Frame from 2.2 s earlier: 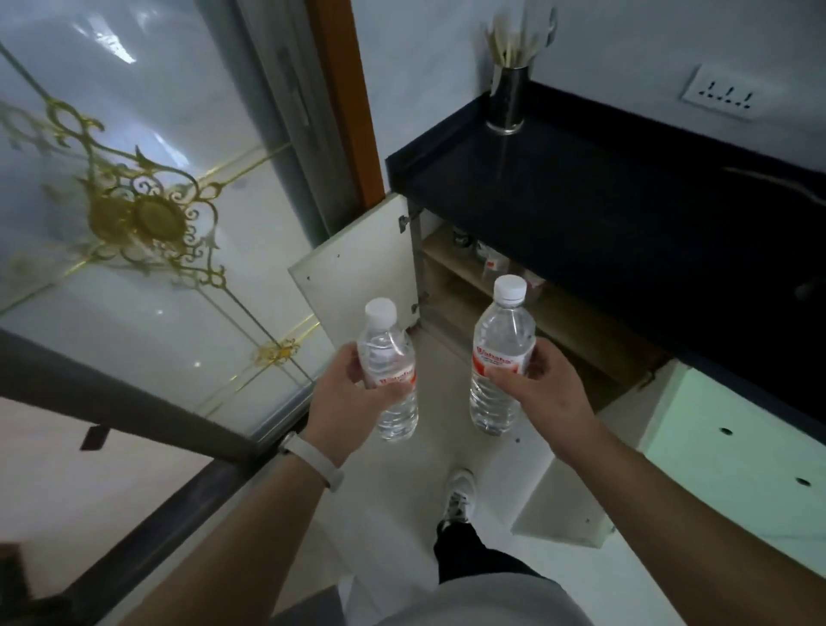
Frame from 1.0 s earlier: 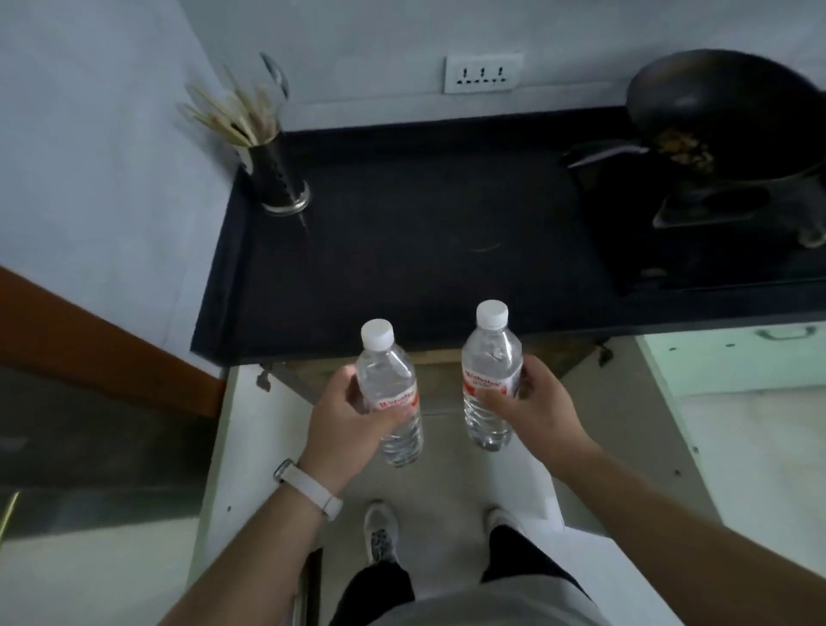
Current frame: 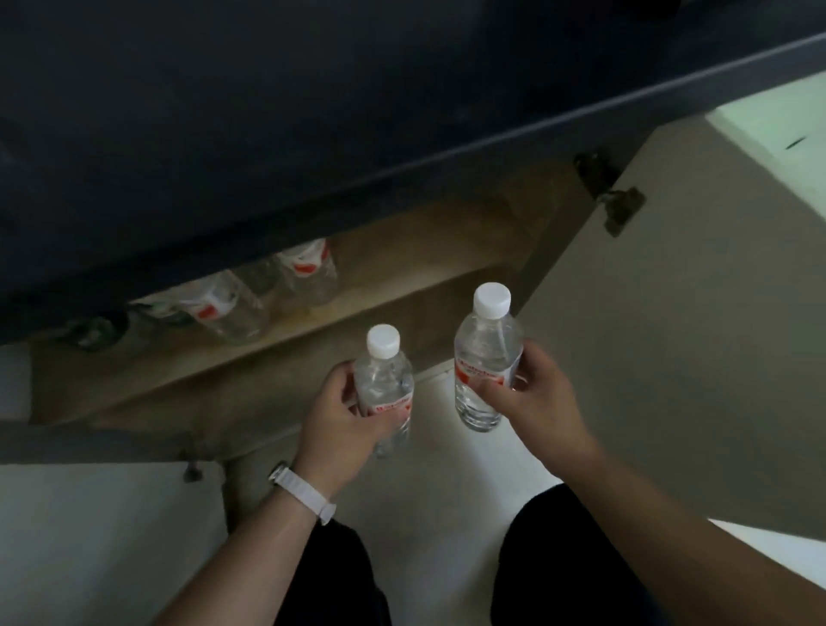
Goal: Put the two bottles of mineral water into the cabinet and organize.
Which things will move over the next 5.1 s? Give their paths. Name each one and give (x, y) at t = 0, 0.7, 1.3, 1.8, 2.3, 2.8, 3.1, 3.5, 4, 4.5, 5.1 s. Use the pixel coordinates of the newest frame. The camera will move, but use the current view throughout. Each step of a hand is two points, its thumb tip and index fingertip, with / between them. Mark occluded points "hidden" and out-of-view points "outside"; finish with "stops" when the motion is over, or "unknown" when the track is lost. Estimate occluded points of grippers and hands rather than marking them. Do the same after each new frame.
red-label water bottle: (383, 392) (431, 341) (419, 215) (411, 206) (411, 196) (437, 162) (451, 150) (455, 156) stops
red-label water bottle: (487, 359) (495, 318) (500, 199) (482, 189) (484, 171) (500, 147) (504, 140) (503, 149) stops
red-label water bottle: (217, 303) (217, 303) (217, 303) (217, 303) (217, 303) (217, 303) (217, 303) (217, 303) (217, 303) (217, 303) (299, 255)
left hand: (408, 415)/(379, 372) (442, 353)/(420, 315) (443, 230)/(416, 189) (430, 223)/(405, 185) (435, 248)/(401, 216) (448, 217)/(424, 186) (463, 206)/(436, 175) (465, 211)/(451, 192) (454, 250)/(443, 207) (436, 266)/(424, 228) (337, 279)/(277, 249)
right hand: (470, 382)/(484, 351) (481, 330)/(495, 301) (491, 219)/(501, 184) (474, 203)/(483, 167) (454, 228)/(491, 190) (473, 199)/(502, 165) (474, 192)/(503, 155) (481, 197)/(501, 163) (476, 197)/(507, 169) (482, 206)/(513, 187) (341, 271)/(341, 231)

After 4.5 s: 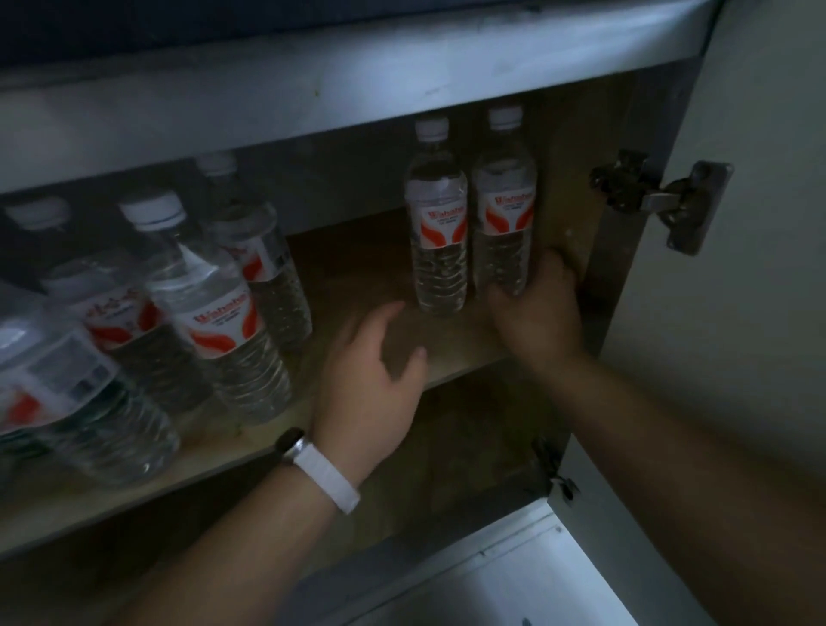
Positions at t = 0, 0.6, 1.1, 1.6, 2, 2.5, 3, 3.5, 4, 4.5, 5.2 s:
red-label water bottle: (213, 314) (208, 308) (200, 309) (209, 306) (244, 287) (291, 252) (296, 249) stops
red-label water bottle: (254, 256) (254, 256) (251, 232) (257, 235) (346, 248) (353, 235) stops
red-label water bottle: (67, 387) (67, 387) (67, 387) (67, 387) (67, 387) (67, 387) (67, 387) (67, 387) (67, 387) outside (80, 332)
red-label water bottle with Chinese lettering: (110, 310) (110, 310) (110, 310) (110, 310) (110, 310) (110, 310) (110, 310) (110, 310) (110, 310) (118, 306) (180, 286)
left hand: (422, 343)/(402, 291) (268, 361)/(182, 319) (255, 356)/(182, 300) (273, 360)/(187, 311) (295, 342)/(230, 299) (331, 302)/(279, 265) (338, 296)/(283, 259) (314, 358)/(260, 308) (119, 448)/(13, 425) (106, 429)/(61, 402) (158, 385)/(107, 371)
right hand: (482, 268)/(520, 250) (280, 353)/(286, 300) (239, 302)/(269, 270) (213, 294)/(271, 275) (321, 310)/(351, 260) (329, 293)/(332, 256) (335, 286)/(334, 252) (340, 302)/(358, 284) (170, 379)/(201, 316) (94, 375)/(160, 307) (160, 342)/(206, 296)

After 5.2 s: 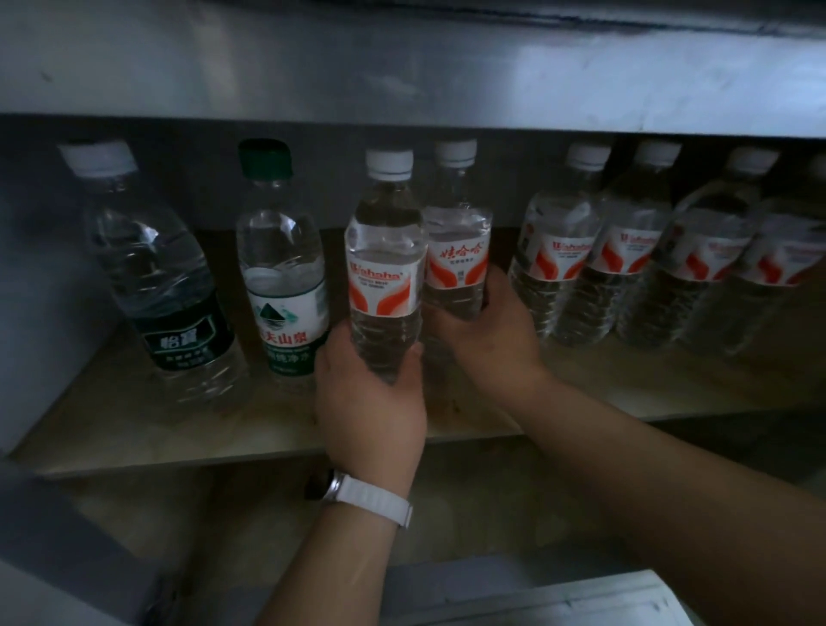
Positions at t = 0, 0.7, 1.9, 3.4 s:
red-label water bottle: (386, 271) (386, 236) (383, 245) (383, 245)
green-capped water bottle: (283, 271) (283, 271) (283, 271) (275, 245)
white-capped water bottle with dark green label: (157, 284) (157, 284) (157, 284) (176, 244)
left hand: (418, 340)/(368, 313) (421, 295)/(364, 285) (274, 375)/(217, 346) (232, 311)/(183, 273)
right hand: (423, 299)/(457, 267) (434, 296)/(464, 262) (383, 352)/(407, 296) (266, 325)/(303, 285)

